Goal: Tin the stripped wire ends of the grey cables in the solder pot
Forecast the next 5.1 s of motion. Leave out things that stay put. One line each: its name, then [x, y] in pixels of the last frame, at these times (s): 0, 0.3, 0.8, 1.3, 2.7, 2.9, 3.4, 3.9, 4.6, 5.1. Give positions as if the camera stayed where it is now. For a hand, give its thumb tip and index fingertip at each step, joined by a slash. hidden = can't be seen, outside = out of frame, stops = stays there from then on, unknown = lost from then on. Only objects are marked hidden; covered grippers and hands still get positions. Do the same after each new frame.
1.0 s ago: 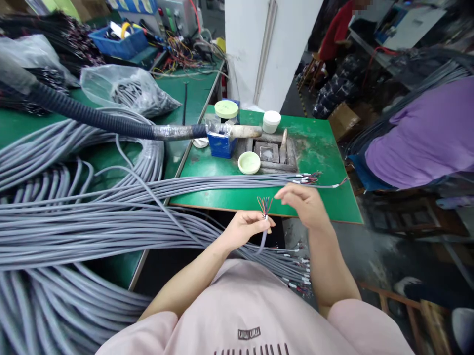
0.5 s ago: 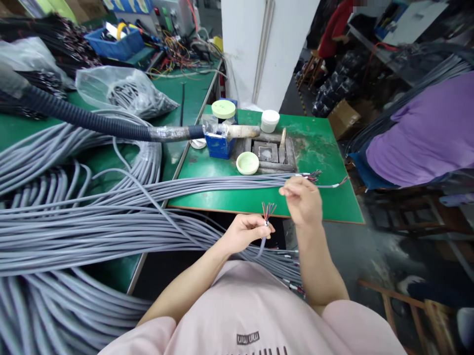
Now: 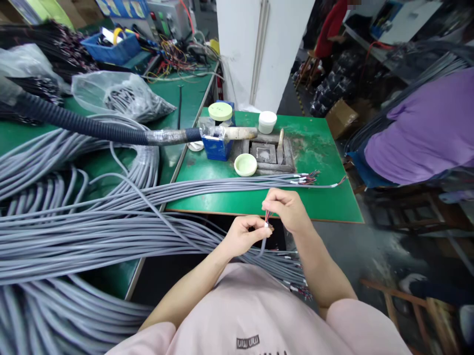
grey cable with stripped wire ends: [264, 244] [259, 246] [249, 253] [249, 232] [259, 193] [256, 194] [242, 177] [240, 172] [270, 183] [276, 255]
left hand: [275, 234]/[272, 237] [268, 231]/[268, 236] [251, 233]/[258, 239] [242, 200]/[248, 200] [255, 214]/[256, 213] [255, 214]/[255, 213] [256, 212]/[256, 212] [256, 212]/[257, 212] [264, 232]/[267, 234] [272, 208]/[275, 213]
right hand: [265, 199]/[269, 207] [276, 197]/[272, 199] [255, 206]/[256, 210] [251, 215]/[240, 211] [246, 164]/[240, 164] [245, 165]/[240, 164] [269, 129]/[266, 132] [268, 133]/[265, 137] [280, 143]/[273, 142] [281, 236]/[269, 230]

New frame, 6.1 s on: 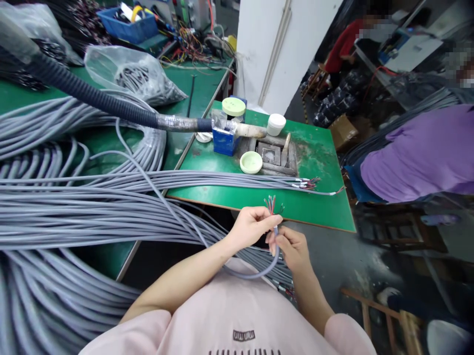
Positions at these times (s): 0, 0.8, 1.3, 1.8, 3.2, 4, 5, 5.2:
grey cable with stripped wire ends: [270, 267] [266, 264] [266, 264] [264, 263] [267, 264] [270, 263] [262, 238] [264, 238]
left hand: [284, 216]/[272, 229] [276, 215]/[268, 222] [264, 204]/[261, 209] [262, 201]/[258, 210] [264, 196]/[262, 201] [260, 198]/[261, 200] [267, 201]/[263, 202] [267, 200]/[264, 202]
right hand: [276, 236]/[270, 245] [270, 236]/[265, 245] [269, 234]/[265, 244] [268, 234]/[263, 243] [272, 229]/[267, 242] [275, 227]/[270, 240] [260, 208]/[264, 194] [268, 200]/[266, 198]

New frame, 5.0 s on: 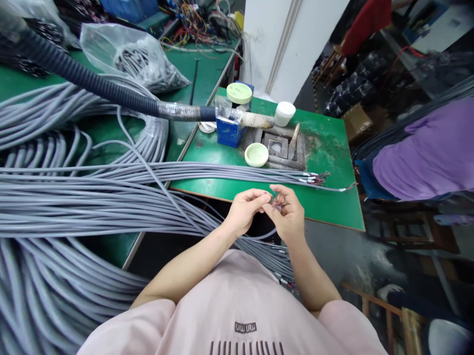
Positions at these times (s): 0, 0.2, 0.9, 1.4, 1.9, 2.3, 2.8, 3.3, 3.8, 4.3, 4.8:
grey cable with stripped wire ends: [267, 235] [268, 235] [268, 232] [270, 219] [274, 196] [274, 194] [281, 182] [279, 178] [283, 177] [294, 201] [290, 224]
left hand: [273, 197]/[269, 197] [273, 196]/[270, 198] [272, 196]/[267, 198] [264, 188]/[262, 190] [251, 187]/[252, 191] stops
right hand: [265, 203]/[270, 189] [274, 196]/[272, 194] [274, 194]/[273, 198] [271, 171]/[273, 177] [257, 151]/[259, 153] [254, 152]/[256, 152] [280, 140]/[284, 141] [280, 142]/[283, 140] [282, 135]/[286, 137] [293, 152]/[299, 160] [287, 178]/[288, 186]

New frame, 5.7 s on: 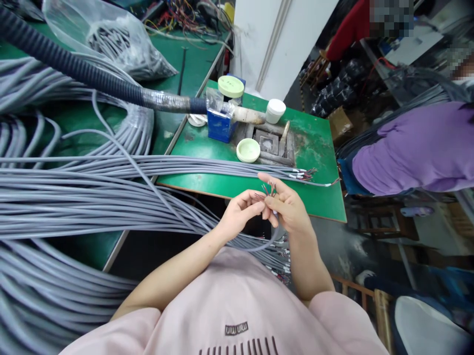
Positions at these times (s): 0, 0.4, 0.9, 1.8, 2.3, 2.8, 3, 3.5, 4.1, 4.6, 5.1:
left hand: [265, 203]/[265, 199] [263, 205]/[262, 201] [261, 204]/[259, 202] [261, 200]/[257, 202] [261, 197]/[257, 205] [262, 198]/[256, 205] [261, 198]/[256, 205] [246, 193]/[257, 207] [256, 196]/[252, 199] [257, 199]/[255, 200] [261, 198]/[256, 201]
right hand: [263, 198]/[257, 175] [261, 201]/[253, 178] [258, 202]/[250, 180] [254, 206]/[248, 182] [255, 208]/[248, 183] [255, 209]/[247, 184] [256, 208]/[247, 184] [256, 209]/[245, 185] [252, 208]/[240, 184] stops

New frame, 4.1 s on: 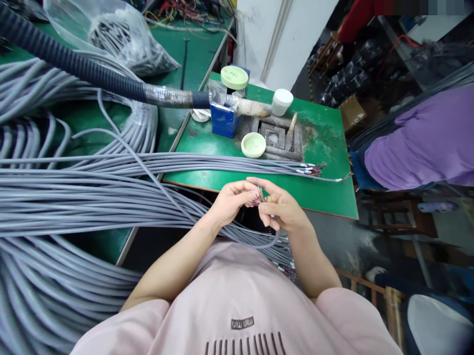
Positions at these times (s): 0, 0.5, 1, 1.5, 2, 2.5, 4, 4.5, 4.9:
grey cable with stripped wire ends: [273, 242] [275, 242] [277, 241] [278, 241] [273, 230] [275, 230] [271, 225] [273, 225] [274, 219]
left hand: [262, 194]/[258, 196] [263, 197]/[261, 197] [267, 196]/[262, 198] [267, 196]/[261, 199] [263, 194]/[259, 195] [263, 191]/[259, 193] [261, 182]/[257, 176] [271, 196]/[276, 194] [268, 180]/[265, 180]
right hand: [258, 206]/[246, 180] [257, 206]/[245, 179] [258, 204]/[248, 179] [259, 204]/[250, 179] [261, 206]/[259, 176] [267, 201]/[265, 192] [271, 185]/[269, 190] [272, 181]/[270, 195] [273, 187]/[271, 185]

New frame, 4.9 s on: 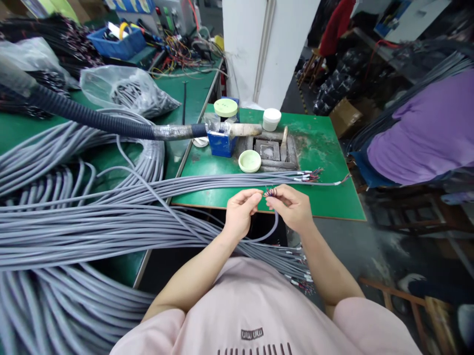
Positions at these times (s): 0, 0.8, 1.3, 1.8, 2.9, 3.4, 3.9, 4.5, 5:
grey cable with stripped wire ends: [272, 230] [266, 222] [273, 200] [270, 199] [274, 180] [283, 189] hidden hidden hidden
grey cable with stripped wire ends: hidden hidden hidden hidden hidden hidden hidden [290, 201] [287, 242]
left hand: [261, 194]/[260, 193] [257, 189]/[257, 191] [244, 190]/[246, 191] [244, 191]/[246, 193] [245, 187]/[247, 186] [247, 193]/[250, 191] [263, 194]/[264, 191] [275, 203]/[272, 205] [278, 217]/[271, 216]
right hand: [267, 199]/[266, 197] [266, 182]/[265, 185] [254, 158]/[256, 161] [249, 159]/[252, 161] [270, 146]/[272, 149] [286, 145]/[289, 150] [311, 241]/[310, 245] [283, 213]/[276, 208] [288, 220]/[276, 225]

